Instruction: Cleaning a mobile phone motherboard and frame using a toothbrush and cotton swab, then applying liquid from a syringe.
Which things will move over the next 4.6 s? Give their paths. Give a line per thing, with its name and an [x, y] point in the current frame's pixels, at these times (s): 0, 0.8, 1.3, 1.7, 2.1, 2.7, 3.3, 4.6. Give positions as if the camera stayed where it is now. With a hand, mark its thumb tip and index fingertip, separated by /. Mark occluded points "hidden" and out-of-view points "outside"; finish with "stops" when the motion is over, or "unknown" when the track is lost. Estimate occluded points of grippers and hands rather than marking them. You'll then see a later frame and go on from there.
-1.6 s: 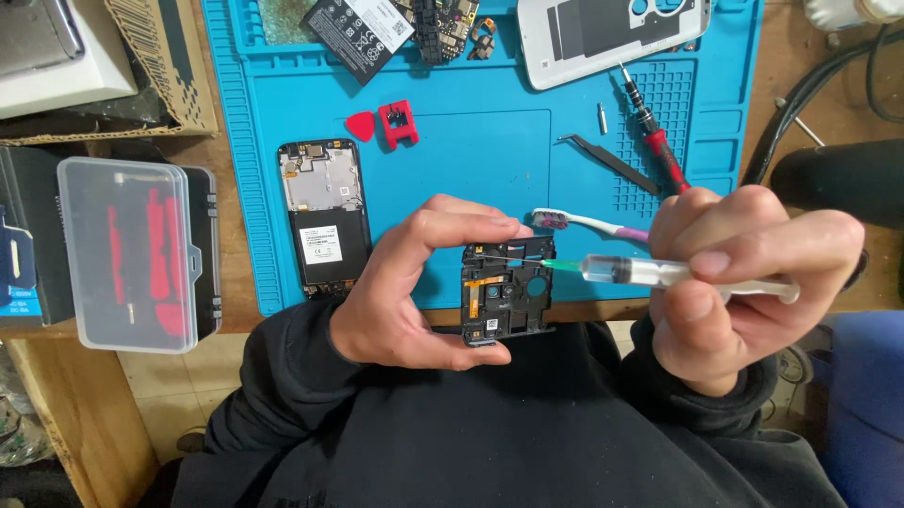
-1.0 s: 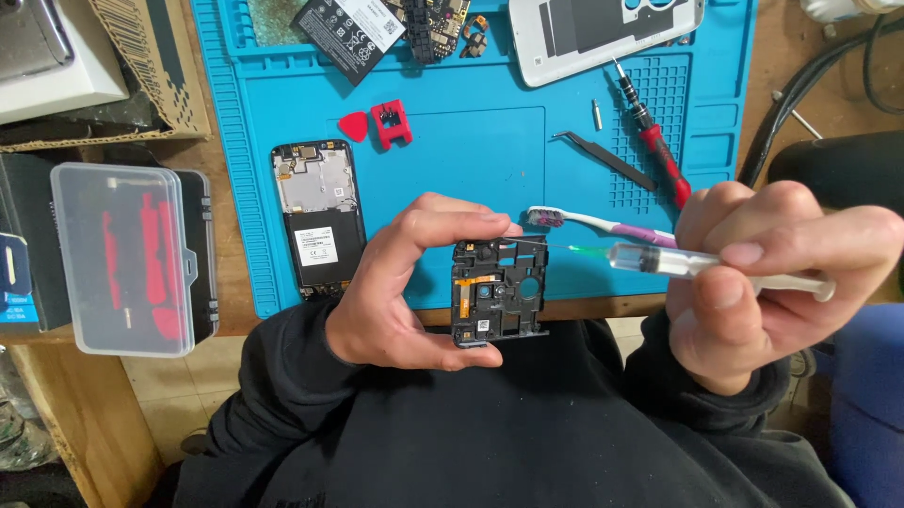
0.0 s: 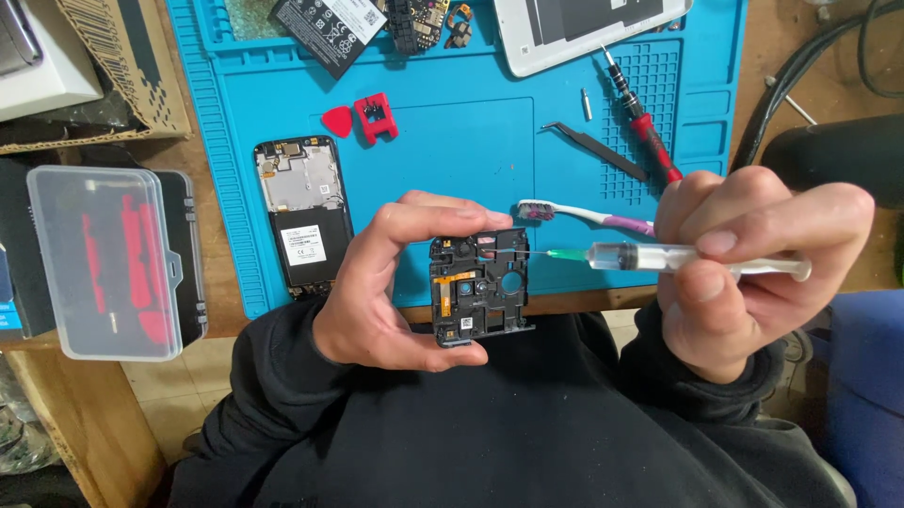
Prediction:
clear syringe with green needle hub: [661, 258] [738, 239] [699, 259] [684, 268] [685, 255] [718, 246] [665, 284] [672, 312]
right hand: [697, 263]/[742, 239] [786, 246]/[818, 234] [743, 262]/[783, 244] [717, 272]/[766, 250] [727, 249]/[766, 236] [774, 245]/[795, 239] [695, 274]/[728, 262] [711, 314]/[748, 286]

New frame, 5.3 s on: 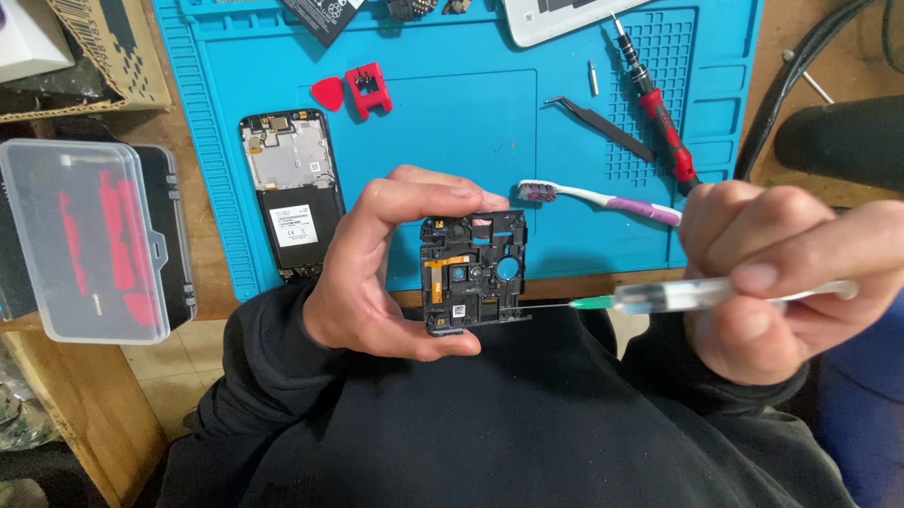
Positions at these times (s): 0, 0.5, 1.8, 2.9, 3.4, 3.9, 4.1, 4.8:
clear syringe with green needle hub: [689, 295] [678, 294] [662, 281] [609, 274] [620, 252] [628, 261] [618, 259] [610, 275]
right hand: [741, 306]/[774, 276] [724, 298]/[756, 276] [710, 285]/[742, 264] [639, 287]/[679, 260] [659, 264]/[703, 238] [669, 269]/[711, 251] [654, 266]/[698, 244] [642, 286]/[690, 260]

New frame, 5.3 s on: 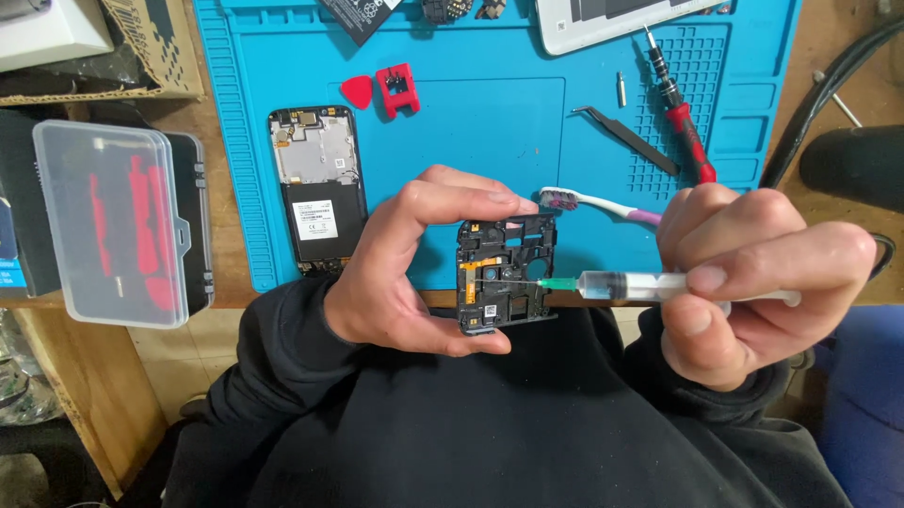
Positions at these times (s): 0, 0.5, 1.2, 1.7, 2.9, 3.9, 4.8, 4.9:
black plastic phone frame with orange flex cable: [506, 272] [508, 272] [507, 277] [505, 276] [507, 275] [506, 275] [497, 268] [491, 252]
clear syringe with green needle hub: [650, 286] [681, 274] [688, 276] [760, 264] [688, 261] [696, 249] [745, 301] [805, 263]
left hand: [508, 355]/[499, 210] [508, 350]/[500, 210] [510, 355]/[499, 215] [506, 355]/[498, 213] [509, 353]/[501, 212] [505, 354]/[500, 208] [499, 348]/[483, 199] [498, 332]/[473, 182]
right hand: [681, 294]/[730, 277] [714, 281]/[762, 268] [727, 283]/[773, 272] [818, 276]/[833, 263] [728, 267]/[767, 256] [743, 253]/[786, 244] [782, 309]/[814, 300] [846, 273]/[872, 264]

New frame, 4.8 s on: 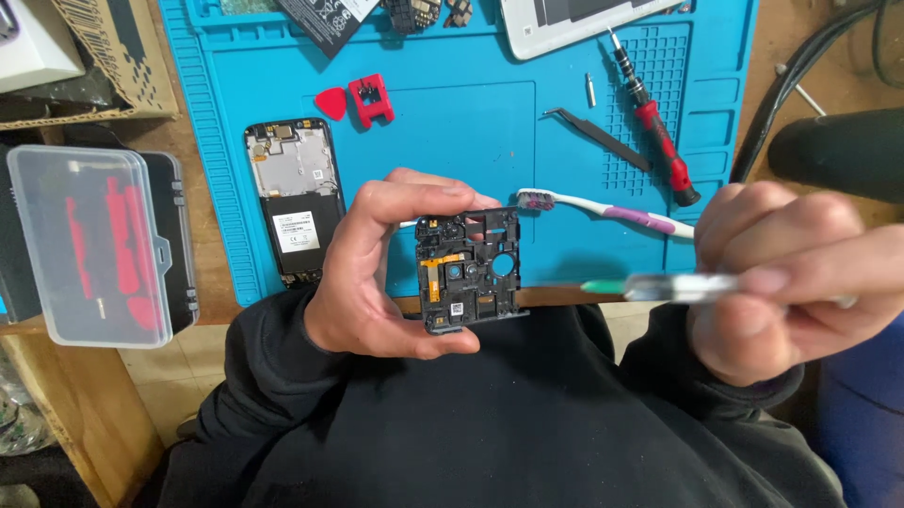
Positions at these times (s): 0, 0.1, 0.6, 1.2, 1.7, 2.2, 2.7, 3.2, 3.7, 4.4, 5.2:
black plastic phone frame with orange flex cable: [469, 270] [464, 254] [441, 226] [437, 239] [478, 256] [477, 258] [473, 270] [471, 275] [485, 283] [495, 298] [496, 294]
clear syringe with green needle hub: [699, 288] [759, 257] [586, 284] [568, 281] stops
purple and white toothbrush: [605, 212] [605, 212] [605, 212] [609, 216] [543, 296] [560, 291] [587, 291] [563, 308] [529, 327] [573, 292] [574, 274]
left hand: [476, 348]/[451, 203] [475, 332]/[442, 187] [470, 293]/[418, 162] [465, 311]/[414, 175] [485, 325]/[467, 194] [489, 330]/[467, 197] [482, 343]/[460, 214] [484, 346]/[459, 225] [506, 347]/[472, 238] [501, 367]/[489, 235] [490, 368]/[494, 228]
right hand: [741, 295]/[772, 285] [797, 257]/[822, 248] [569, 263]/[605, 266] [616, 215]/[641, 212] [564, 300]/[574, 284] [584, 293]/[605, 279] [613, 289]/[636, 283] [587, 313]/[609, 296] [546, 328]/[572, 312] [590, 298]/[626, 295] [601, 274]/[633, 269]

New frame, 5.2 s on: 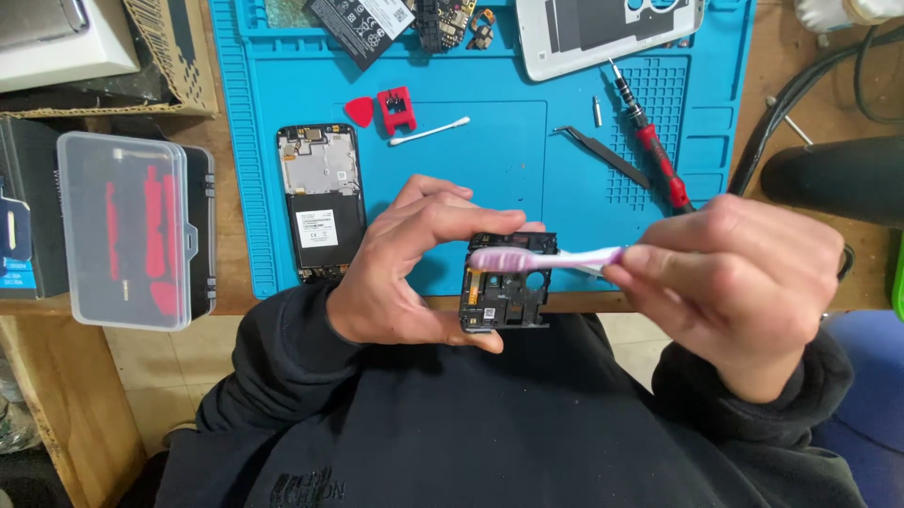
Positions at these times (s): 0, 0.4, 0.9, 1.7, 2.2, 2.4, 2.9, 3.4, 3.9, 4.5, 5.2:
black plastic phone frame with orange flex cable: [507, 284] [504, 282] [491, 269] [484, 263] [486, 261] [493, 255] [483, 256] [500, 263] [483, 254] stops
purple and white toothbrush: [582, 260] [569, 261] [600, 233] [601, 241] [607, 241] [551, 239] [570, 235] [558, 248] [603, 227] [593, 277] [590, 297]
left hand: [498, 355]/[507, 223] [495, 354]/[507, 217] [486, 338]/[487, 204] [482, 342]/[482, 201] [490, 333]/[486, 198] [498, 327]/[489, 194] [487, 328]/[481, 199] [509, 333]/[498, 208] [494, 328]/[480, 194] [494, 335]/[485, 206] [493, 331]/[484, 203]
right hand: [606, 265]/[635, 261] [588, 270]/[622, 266] [616, 238]/[644, 238] [610, 245]/[645, 249] [619, 246]/[653, 252] [567, 246]/[597, 246] [583, 244]/[615, 241] [571, 258]/[602, 258] [612, 237]/[645, 243] [610, 277]/[639, 279] [607, 301]/[632, 289]

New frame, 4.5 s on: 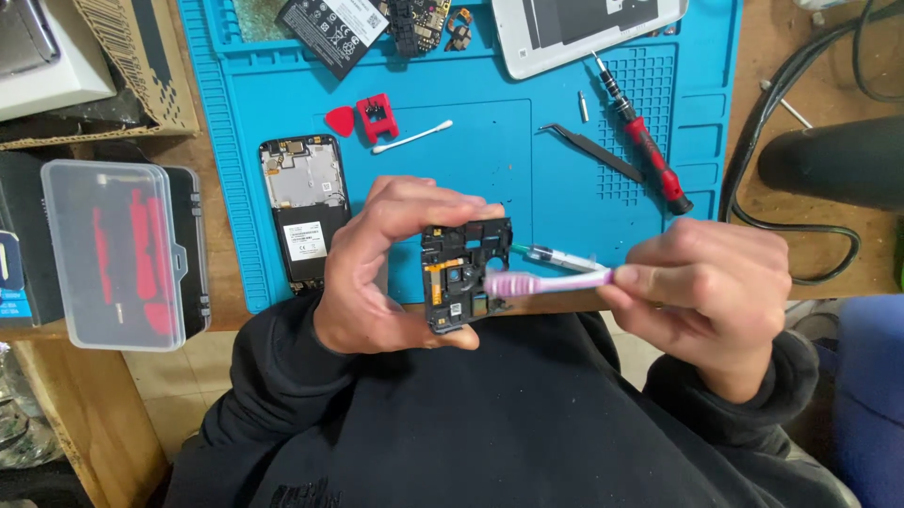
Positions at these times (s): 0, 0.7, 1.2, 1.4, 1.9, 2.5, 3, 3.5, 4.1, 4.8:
purple and white toothbrush: [582, 281] [580, 303] [523, 310] [575, 287] [577, 291] [527, 310] [512, 321] [508, 319] [536, 306] [585, 246]
left hand: [480, 348]/[465, 216] [478, 344]/[464, 213] [494, 339]/[471, 218] [488, 350]/[463, 225] [489, 348]/[455, 228] [493, 352]/[452, 234] [485, 331]/[452, 238] [504, 339]/[462, 237] [497, 347]/[451, 236] [484, 357]/[468, 225]
right hand: [599, 281]/[629, 282] [597, 306]/[623, 293] [536, 314]/[561, 297] [588, 290]/[616, 280] [592, 298]/[624, 291] [542, 316]/[571, 301] [526, 328]/[551, 310] [522, 324]/[546, 306] [553, 310]/[583, 297] [602, 251]/[629, 250]

